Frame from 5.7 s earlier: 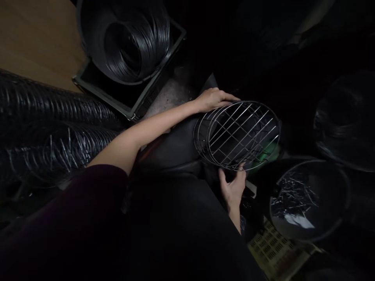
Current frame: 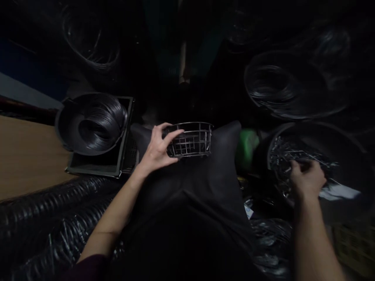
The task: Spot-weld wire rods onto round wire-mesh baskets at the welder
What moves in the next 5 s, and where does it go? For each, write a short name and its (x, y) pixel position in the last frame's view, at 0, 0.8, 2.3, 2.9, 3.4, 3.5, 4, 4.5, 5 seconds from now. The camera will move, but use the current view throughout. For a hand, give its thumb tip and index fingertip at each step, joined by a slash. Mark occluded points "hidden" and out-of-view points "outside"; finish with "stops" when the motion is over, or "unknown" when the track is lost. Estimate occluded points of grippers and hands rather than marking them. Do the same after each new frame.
round wire-mesh basket: (189, 140) (189, 128) (187, 97) (185, 92) (181, 88) (181, 86) (182, 86) (179, 113) (189, 111)
short wire rod: hidden (188, 136) (188, 89) (190, 85) hidden hidden hidden hidden hidden
short wire rod: hidden hidden hidden hidden hidden hidden hidden (218, 133) (191, 104)
left hand: (182, 155)/(184, 130) (178, 143)/(181, 117) (177, 111)/(176, 80) (174, 102)/(172, 70) (174, 90)/(170, 59) (173, 87)/(170, 56) (166, 101)/(152, 66) (171, 127)/(159, 92) (182, 124)/(181, 99)
right hand: (291, 160)/(301, 164) (193, 142)/(189, 132) (195, 106)/(186, 103) (197, 93)/(197, 91) (196, 79)/(199, 80) (195, 77)/(198, 77) (243, 94)/(224, 104) (215, 145)/(214, 136) (192, 123)/(186, 116)

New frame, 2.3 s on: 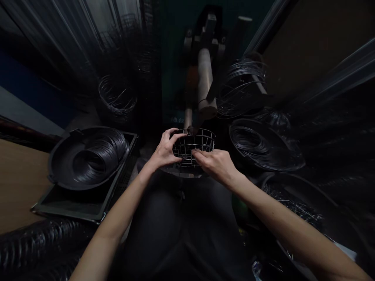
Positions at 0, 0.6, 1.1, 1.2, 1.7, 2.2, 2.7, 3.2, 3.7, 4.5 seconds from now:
round wire-mesh basket: (193, 148) (192, 144) (189, 141) (189, 140) (188, 138) (187, 160) (194, 159) (193, 152) (190, 152) (194, 139)
short wire rod: hidden hidden hidden hidden hidden (220, 182) (196, 154) (195, 144) (194, 144) hidden
left hand: (184, 158)/(186, 136) (182, 150)/(184, 129) (182, 141)/(183, 121) (182, 139)/(182, 120) (174, 148)/(166, 121) (179, 171)/(173, 143) (188, 169)/(189, 150) (187, 159)/(188, 139) (187, 154)/(185, 134) (184, 140)/(178, 111)
right hand: (200, 157)/(192, 152) (202, 148)/(201, 145) (201, 138)/(203, 138) (200, 136)/(202, 136) (238, 156)/(223, 159) (218, 194)/(216, 184) (198, 170)/(192, 163) (197, 158)/(191, 154) (200, 153)/(195, 148) (224, 141)/(224, 132)

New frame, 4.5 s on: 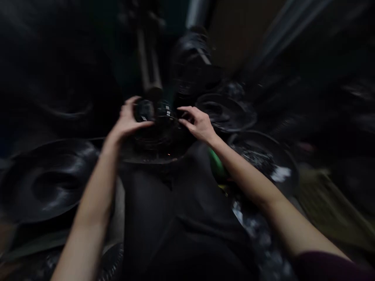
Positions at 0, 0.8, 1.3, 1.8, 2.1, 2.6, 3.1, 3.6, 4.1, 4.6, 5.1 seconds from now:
round wire-mesh basket: (157, 123) hidden hidden (156, 133) (161, 147) (163, 145) (161, 138) (157, 137) (154, 129) (150, 125) (148, 140)
short wire rod: hidden hidden hidden hidden (196, 166) (166, 141) (161, 131) (158, 127) hidden hidden hidden
right hand: (183, 118)/(181, 110) (249, 151)/(249, 149) (252, 154)/(249, 154) (248, 163)/(248, 167) (199, 165)/(200, 165) (169, 156)/(162, 148) (166, 143)/(160, 140) (163, 138)/(157, 134) (166, 125)/(166, 125) (192, 134)/(187, 143) (182, 161)/(179, 151)

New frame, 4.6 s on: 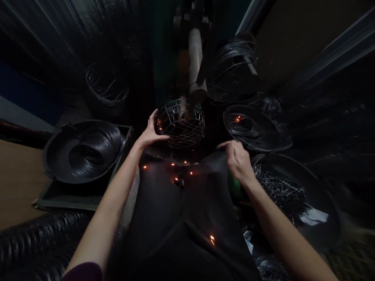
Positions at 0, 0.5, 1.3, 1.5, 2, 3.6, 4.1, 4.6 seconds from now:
round wire-mesh basket: (180, 123) (177, 137) (189, 139) (187, 136) (185, 136) (175, 117) hidden hidden
short wire rod: hidden (205, 154) (190, 131) (189, 126) hidden hidden hidden hidden
left hand: (170, 136)/(159, 107) (172, 148)/(160, 119) (182, 145)/(182, 126) (181, 142)/(182, 123) (181, 137)/(178, 113) (163, 141)/(156, 107) unknown
right hand: (225, 143)/(215, 150) (207, 167)/(204, 156) (192, 143)/(188, 140) (192, 140)/(187, 137) (194, 134)/(192, 132) (263, 178)/(265, 178) (271, 167)/(270, 169) (263, 164)/(263, 162)

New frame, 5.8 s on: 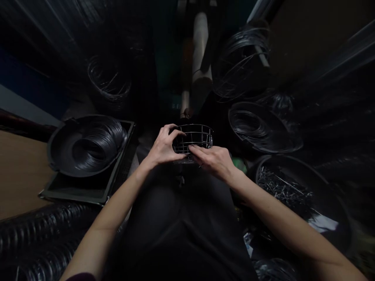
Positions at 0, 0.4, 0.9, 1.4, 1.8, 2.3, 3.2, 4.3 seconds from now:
round wire-mesh basket: (192, 142) (190, 139) (187, 132) (188, 130) (184, 121) (182, 120) (188, 137) (186, 135)
short wire rod: (192, 140) (191, 133) (190, 124) hidden hidden hidden hidden hidden
short wire rod: hidden hidden hidden hidden hidden (210, 155) (188, 130) (191, 124)
left hand: (184, 154)/(184, 135) (183, 149)/(184, 130) (182, 139)/(183, 118) (183, 133)/(181, 114) (182, 123)/(181, 103) (169, 133)/(155, 108) (182, 146)/(182, 128) (183, 139)/(181, 119)
right hand: (194, 154)/(188, 147) (195, 147)/(188, 143) (192, 135)/(187, 132) (197, 130)/(198, 130) (197, 119)/(197, 119) (219, 143)/(210, 152) (197, 147)/(187, 134) (196, 137)/(188, 130)

